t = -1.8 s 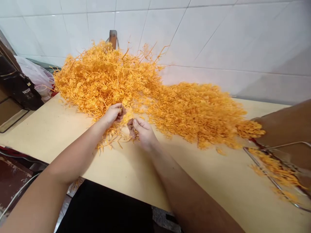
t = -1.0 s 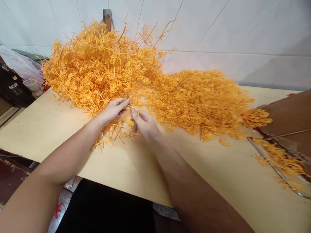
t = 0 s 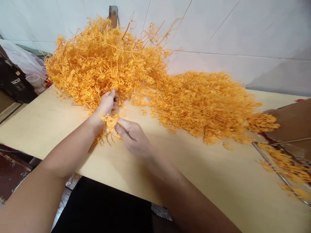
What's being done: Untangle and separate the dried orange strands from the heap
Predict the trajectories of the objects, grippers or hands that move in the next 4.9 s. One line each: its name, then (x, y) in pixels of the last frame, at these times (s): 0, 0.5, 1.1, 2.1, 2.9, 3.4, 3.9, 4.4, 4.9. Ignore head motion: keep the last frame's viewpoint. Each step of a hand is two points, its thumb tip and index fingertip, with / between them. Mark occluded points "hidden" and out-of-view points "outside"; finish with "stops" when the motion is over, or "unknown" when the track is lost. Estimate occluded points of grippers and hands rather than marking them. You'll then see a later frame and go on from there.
tangled sprig of orange strands: (110, 127) (120, 127) (121, 130) (122, 128) (120, 128) (121, 130) (116, 133) (118, 128) (122, 129)
left hand: (117, 91)/(119, 98) (136, 97)/(131, 106) (131, 103)/(132, 108) (137, 107)/(134, 110) (132, 103)/(133, 108) (135, 108)/(133, 110) (125, 102)/(124, 104) (127, 108)/(131, 107) (138, 119)/(134, 115)
right hand: (117, 123)/(124, 134) (133, 109)/(132, 119) (127, 113)/(132, 123) (136, 108)/(128, 115) (132, 111)/(131, 121) (133, 109)/(132, 119) (115, 123)/(120, 133) (137, 105)/(127, 113) (138, 105)/(130, 113)

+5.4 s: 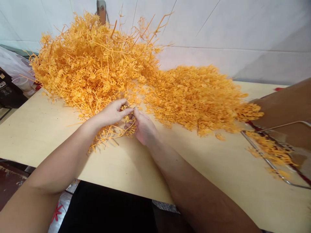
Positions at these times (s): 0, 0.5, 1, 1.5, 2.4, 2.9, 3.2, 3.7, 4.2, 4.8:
tangled sprig of orange strands: (119, 127) (117, 128) (118, 128) (118, 127) (121, 129) (107, 133) (111, 125) (125, 122) (114, 128) (119, 130)
left hand: (133, 109)/(129, 112) (126, 101)/(122, 106) (129, 103)/(127, 108) (124, 108)/(127, 105) (131, 104)/(129, 108) (123, 97)/(120, 102) (150, 80)/(142, 85) (191, 63)/(196, 60) (129, 110)/(133, 114) (133, 111)/(133, 112)
right hand: (132, 106)/(131, 113) (131, 107)/(134, 118) (130, 107)/(134, 119) (134, 105)/(132, 117) (130, 107)/(133, 116) (108, 126)/(117, 132) (114, 129)/(118, 129) (120, 116)/(124, 120) (137, 104)/(134, 111) (136, 110)/(135, 110)

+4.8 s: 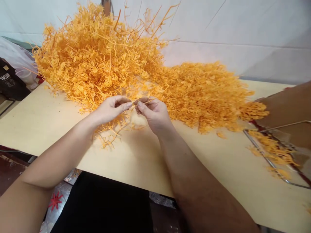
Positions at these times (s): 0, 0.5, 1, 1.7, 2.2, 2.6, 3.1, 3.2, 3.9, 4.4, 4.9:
tangled sprig of orange strands: (119, 123) (117, 128) (119, 127) (113, 124) (116, 125) (111, 125) (108, 126) (106, 127) (113, 123) (123, 124) (120, 130)
left hand: (134, 104)/(134, 106) (131, 104)/(127, 113) (133, 94)/(126, 106) (89, 75)/(96, 75) (82, 73)/(88, 81) (115, 95)/(111, 100) (96, 83)/(95, 87) (88, 82)/(87, 85) (92, 85)/(94, 85) (93, 86)/(95, 86) (91, 86)/(93, 84)
right hand: (137, 103)/(136, 104) (127, 106)/(128, 115) (135, 101)/(134, 118) (168, 117)/(150, 115) (180, 88)/(144, 117) (126, 111)/(129, 113) (97, 112)/(104, 106) (101, 112)/(104, 109) (130, 113)/(135, 124) (160, 122)/(158, 125) (160, 141)/(157, 142)

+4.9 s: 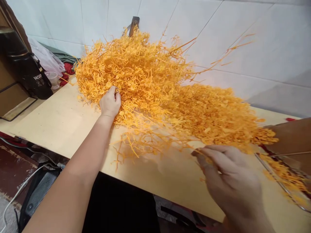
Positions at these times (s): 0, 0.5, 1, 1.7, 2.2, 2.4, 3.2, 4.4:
tangled sprig of orange strands: (148, 139) (144, 139) (141, 140) (141, 143) (139, 143) (139, 143) (134, 142) (146, 137)
left hand: (117, 93)/(118, 91) (139, 107)/(143, 106) (143, 113)/(147, 114) (144, 112)/(157, 107) (157, 119)/(153, 119) (152, 112)/(150, 114) (136, 104)/(140, 103) (128, 104)/(127, 101)
right hand: (194, 154)/(189, 156) (199, 143)/(187, 143) (157, 117)/(160, 129) (150, 117)/(150, 122) (147, 122)/(147, 124) (148, 118)/(148, 125) (142, 122)/(151, 126) (166, 141)/(164, 149)

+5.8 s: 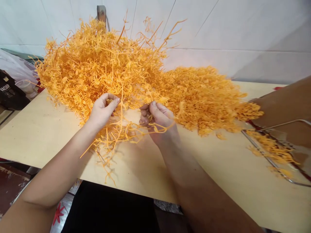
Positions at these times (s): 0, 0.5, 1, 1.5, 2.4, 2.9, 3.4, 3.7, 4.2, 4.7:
tangled sprig of orange strands: (121, 133) (123, 135) (122, 135) (122, 136) (120, 142) (118, 138) (119, 144) (117, 142) (104, 148) (111, 148)
left hand: (120, 101)/(117, 103) (125, 111)/(127, 106) (130, 108)/(128, 113) (136, 112)/(128, 112) (112, 135)/(117, 135) (113, 100)/(114, 99) (139, 118)/(132, 113) (120, 96)/(117, 101) (156, 93)/(144, 95) (196, 83)/(192, 80)
right hand: (149, 100)/(142, 110) (125, 116)/(130, 110) (135, 109)/(135, 115) (135, 107)/(135, 118) (134, 108)/(135, 118) (131, 109)/(133, 122) unknown

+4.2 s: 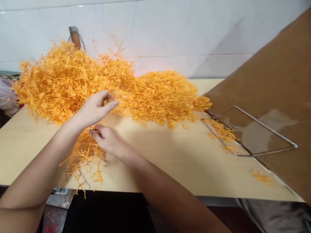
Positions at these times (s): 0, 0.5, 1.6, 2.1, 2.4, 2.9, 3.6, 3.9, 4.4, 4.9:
tangled sprig of orange strands: (86, 154) (95, 153) (127, 126) (137, 124) (133, 139) (131, 142) (126, 138) (122, 137) (112, 143) (112, 146)
left hand: (121, 102)/(113, 104) (156, 88)/(154, 86) (110, 133)/(107, 115) (100, 126)/(95, 111) (98, 123)/(93, 111) (98, 123)/(94, 111) (97, 125)/(96, 107) (93, 127)/(105, 110) (121, 132)/(120, 132) (119, 129)/(113, 133)
right hand: (90, 131)/(97, 137) (95, 131)/(98, 136) (167, 92)/(158, 104) (178, 92)/(172, 105) (174, 121)/(173, 132) (178, 146)/(174, 141) (168, 134)/(168, 134) (158, 123)/(157, 123) (121, 115)/(124, 118) (122, 117)/(123, 122)

